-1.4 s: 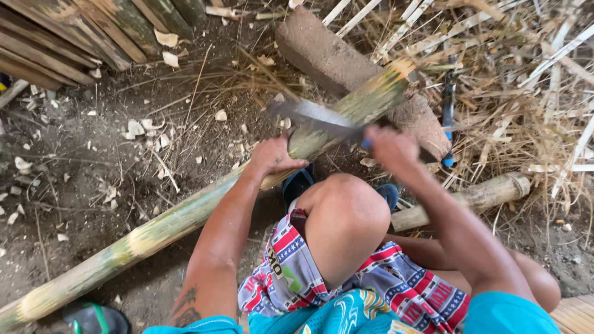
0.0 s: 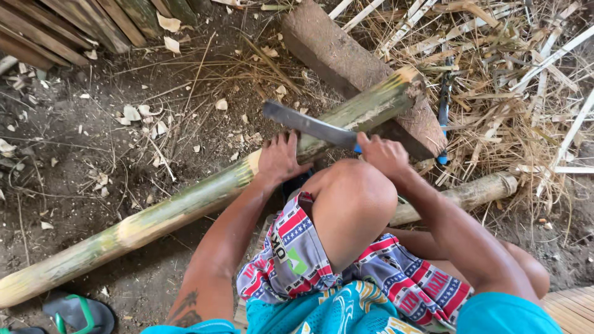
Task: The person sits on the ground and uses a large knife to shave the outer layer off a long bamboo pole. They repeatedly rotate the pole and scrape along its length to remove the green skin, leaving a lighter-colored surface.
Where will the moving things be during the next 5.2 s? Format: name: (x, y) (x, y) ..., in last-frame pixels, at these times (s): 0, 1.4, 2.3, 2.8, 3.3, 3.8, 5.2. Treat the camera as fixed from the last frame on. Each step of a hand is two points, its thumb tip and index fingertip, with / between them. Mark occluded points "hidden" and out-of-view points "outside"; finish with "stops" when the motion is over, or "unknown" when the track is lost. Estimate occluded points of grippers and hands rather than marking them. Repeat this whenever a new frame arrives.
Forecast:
long green bamboo pole: (206, 198) (207, 193) (211, 189) (210, 190) (224, 178) (226, 178) (202, 201)
large knife with blue handle: (334, 135) (332, 124) (350, 111) (357, 120) (419, 82) (437, 78) (366, 109)
left hand: (312, 168)/(292, 126) (311, 164)/(294, 125) (314, 160)/(299, 120) (316, 156)/(298, 119) (318, 154)/(302, 115) (318, 155)/(303, 114) (296, 155)/(278, 128)
right hand: (366, 152)/(368, 143) (371, 142)/(372, 137) (385, 136)/(387, 126) (384, 139)/(384, 135) (432, 112)/(434, 106) (440, 117)/(446, 111) (373, 138)/(389, 124)

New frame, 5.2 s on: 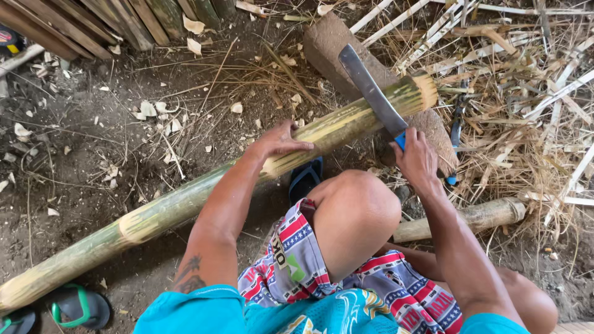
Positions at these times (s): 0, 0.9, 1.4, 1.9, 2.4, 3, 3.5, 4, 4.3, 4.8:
long green bamboo pole: (215, 187) (214, 173) (220, 172) (216, 178) (219, 176) (218, 175) (217, 174) (221, 173) (223, 175) (224, 177)
large knife with blue handle: (387, 113) (386, 99) (390, 93) (380, 93) (376, 97) (344, 123) (414, 84) (447, 81) (405, 95) (417, 88)
left hand: (313, 151)/(296, 124) (308, 150)/(287, 114) (319, 155)/(302, 115) (320, 157)/(302, 115) (320, 155)/(301, 113) (320, 150)/(300, 113) (321, 151)/(301, 113) (321, 150)/(302, 112) (325, 154)/(307, 112) (324, 156)/(306, 117)
right hand: (392, 142)/(409, 130) (386, 131)/(403, 124) (388, 130)/(406, 123) (389, 129)/(402, 121) (394, 129)/(403, 120) (385, 138)/(385, 127) (423, 124)/(429, 115) (440, 114)/(460, 100) (416, 130)/(426, 121) (422, 125)/(431, 114)

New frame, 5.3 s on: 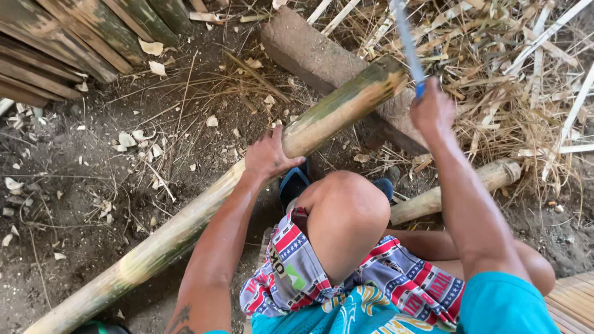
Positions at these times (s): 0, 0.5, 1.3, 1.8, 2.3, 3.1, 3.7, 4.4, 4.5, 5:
long green bamboo pole: (206, 206) (206, 203) (204, 205) (206, 202) (203, 209) (213, 203) (213, 201) (227, 186) (231, 182) (237, 184)
large knife with blue handle: (412, 59) (375, 78) (342, 100) (323, 120) (393, 75) (336, 127) (406, 68) (410, 97) (403, 108) (402, 113)
left hand: (304, 164)/(278, 122) (304, 161)/(279, 122) (298, 164)/(276, 122) (295, 165)/(276, 127) (296, 163)/(275, 124) (299, 168)/(278, 129) (300, 171)/(278, 129) (300, 163)/(279, 127) (301, 161)/(283, 123) (307, 154)/(291, 124)
right hand: (420, 98)/(428, 92) (396, 113)/(401, 101) (366, 131)/(369, 121) (364, 135)/(361, 119) (405, 112)/(413, 102) (375, 132)/(374, 124) (419, 99)/(422, 92) (398, 130)/(413, 126) (390, 138)/(408, 132) (358, 143)/(370, 112)

